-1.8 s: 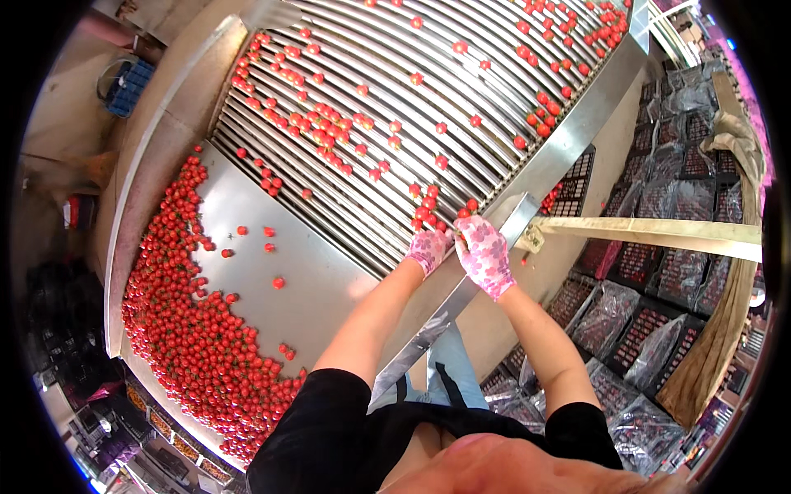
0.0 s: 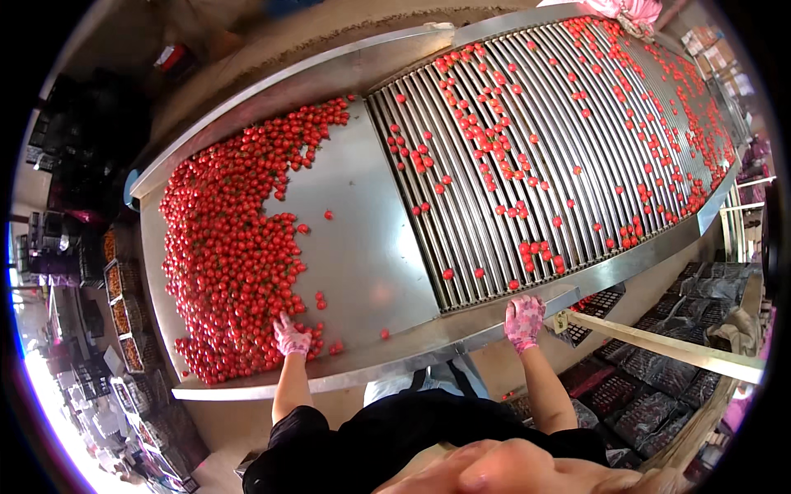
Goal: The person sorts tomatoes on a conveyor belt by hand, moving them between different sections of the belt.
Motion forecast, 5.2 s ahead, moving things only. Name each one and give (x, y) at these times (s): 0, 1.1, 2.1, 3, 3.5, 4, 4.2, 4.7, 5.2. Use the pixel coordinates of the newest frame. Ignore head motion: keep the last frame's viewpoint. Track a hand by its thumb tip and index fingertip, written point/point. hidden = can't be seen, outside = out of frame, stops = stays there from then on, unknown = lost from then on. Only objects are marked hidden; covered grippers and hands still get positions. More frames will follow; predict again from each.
handful of cherry tomatoes: hidden hidden hidden (417, 110) (428, 127) (466, 184) (483, 213) (526, 297) (525, 295)
left hand: (310, 337)/(281, 312) (340, 226)/(323, 211) (336, 223)/(317, 214) (334, 225)/(315, 216) (332, 225)/(314, 216) (331, 219)/(313, 211) (330, 220)/(312, 210) (346, 216)/(329, 201) (466, 306)/(483, 286)
right hand: (510, 305)/(515, 302) (518, 314)/(518, 308) (382, 107)/(383, 104) (417, 110)/(414, 107) (426, 130)/(423, 124) (459, 163)/(458, 159) (465, 173)/(464, 167) (523, 291)/(522, 281) (525, 294)/(527, 286)

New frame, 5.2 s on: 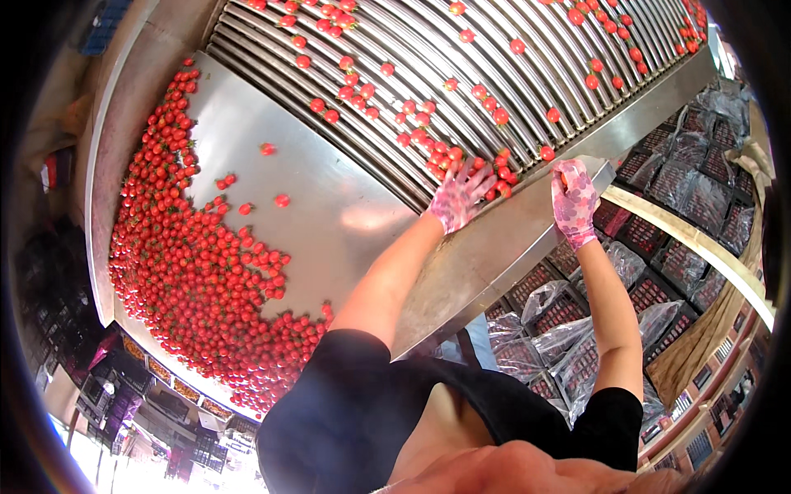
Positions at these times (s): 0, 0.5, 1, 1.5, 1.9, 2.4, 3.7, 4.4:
handful of cherry tomatoes: (562, 182) (557, 223) (551, 255) hidden hidden hidden hidden hidden
bunch of red cherry tomatoes: hidden hidden hidden hidden hidden (245, 296) (240, 73) (242, 45)
left hand: (485, 207)/(495, 173) (363, 282)/(363, 259) (352, 288)/(341, 278) (358, 300)/(350, 293) (362, 296)/(341, 281) (288, 265)/(266, 255) (280, 97)/(256, 89) (313, 36)/(278, 32)
right hand: (561, 178)/(561, 169) (547, 174)/(551, 161) (546, 226)/(547, 234) (584, 180)/(581, 180) (517, 208)/(519, 196) (522, 220)/(523, 214) (542, 237)/(540, 229) (536, 243)/(535, 235)

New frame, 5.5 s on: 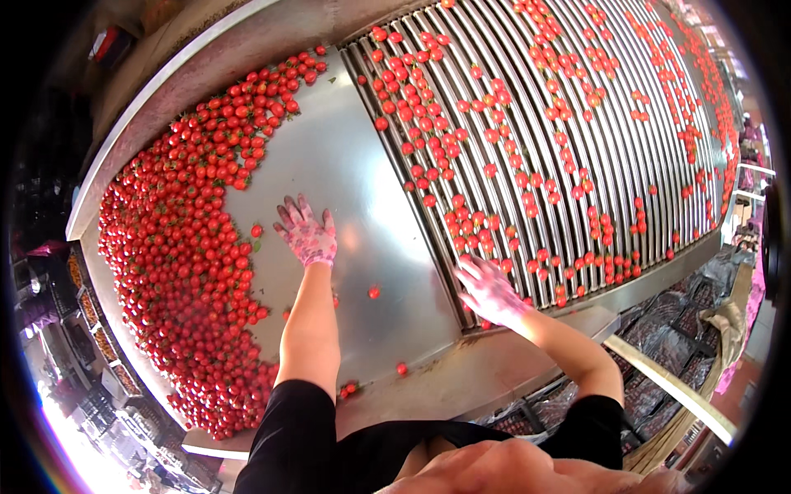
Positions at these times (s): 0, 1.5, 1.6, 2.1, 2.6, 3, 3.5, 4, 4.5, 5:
left hand: (326, 212)/(298, 195) (319, 219)/(295, 204) (320, 218)/(296, 202) (313, 215)/(289, 200) (342, 209)/(320, 187) (552, 278)/(568, 257) (523, 283)/(544, 273) (417, 273)/(420, 241) (331, 361)/(323, 335) (327, 350)/(322, 323)
right hand: (462, 294)/(459, 271) (500, 199)/(500, 174) (512, 174)/(519, 148) (508, 295)/(509, 281) (550, 323)/(553, 320) (551, 324)/(554, 320) (549, 319)/(551, 318) (548, 315)/(550, 315) (550, 289)/(551, 291) (489, 332)/(490, 326)

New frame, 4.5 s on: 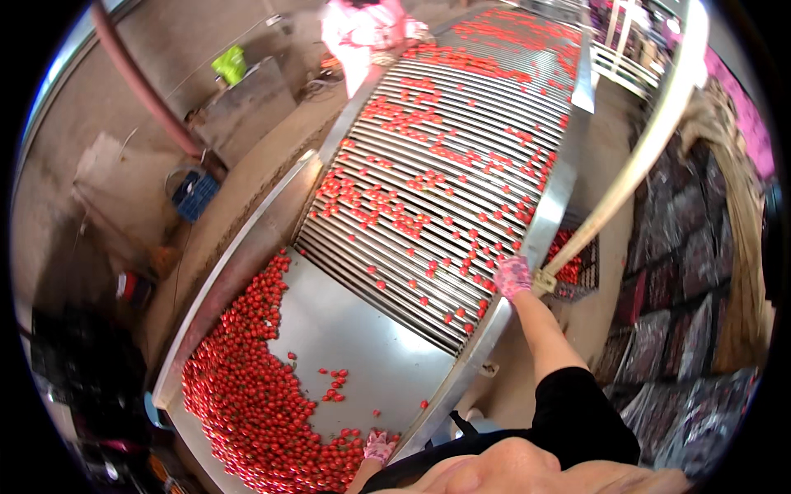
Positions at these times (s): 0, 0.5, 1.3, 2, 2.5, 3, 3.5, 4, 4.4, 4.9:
bunch of red cherry tomatoes: hidden hidden hidden hidden hidden (274, 278) (274, 278) (273, 285) (343, 211) hidden
left hand: (401, 442)/(387, 427) (391, 433)/(379, 415) (404, 376)/(392, 368) (345, 403)/(322, 404) (416, 296)/(399, 279) (342, 365)/(325, 361) (346, 367)/(326, 363) stops
right hand: (503, 272)/(508, 274) (473, 332)/(476, 330) (498, 316)/(504, 313) (509, 319)/(512, 316) (509, 324)/(509, 320) (465, 325)/(462, 320) (336, 322)/(325, 312) (279, 318)/(276, 306) (339, 235)/(338, 217) (335, 242)/(328, 233)

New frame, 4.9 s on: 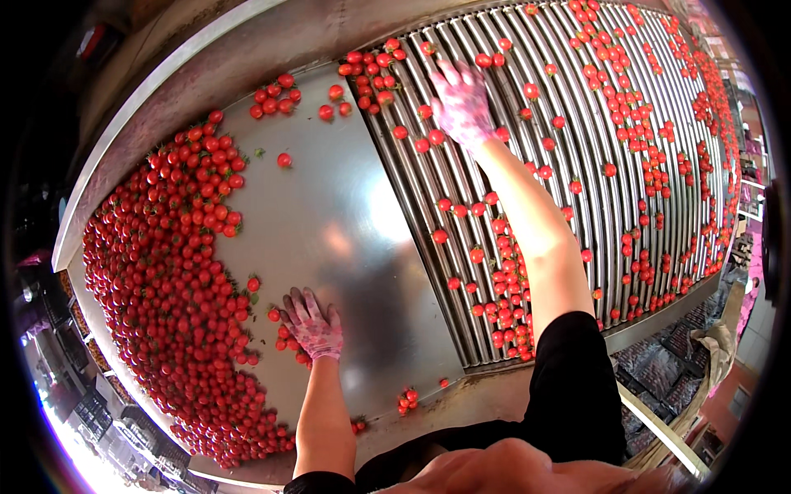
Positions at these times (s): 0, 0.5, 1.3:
right hand: (436, 98)/(436, 73) (391, 150)/(379, 126) (471, 362)/(470, 346)

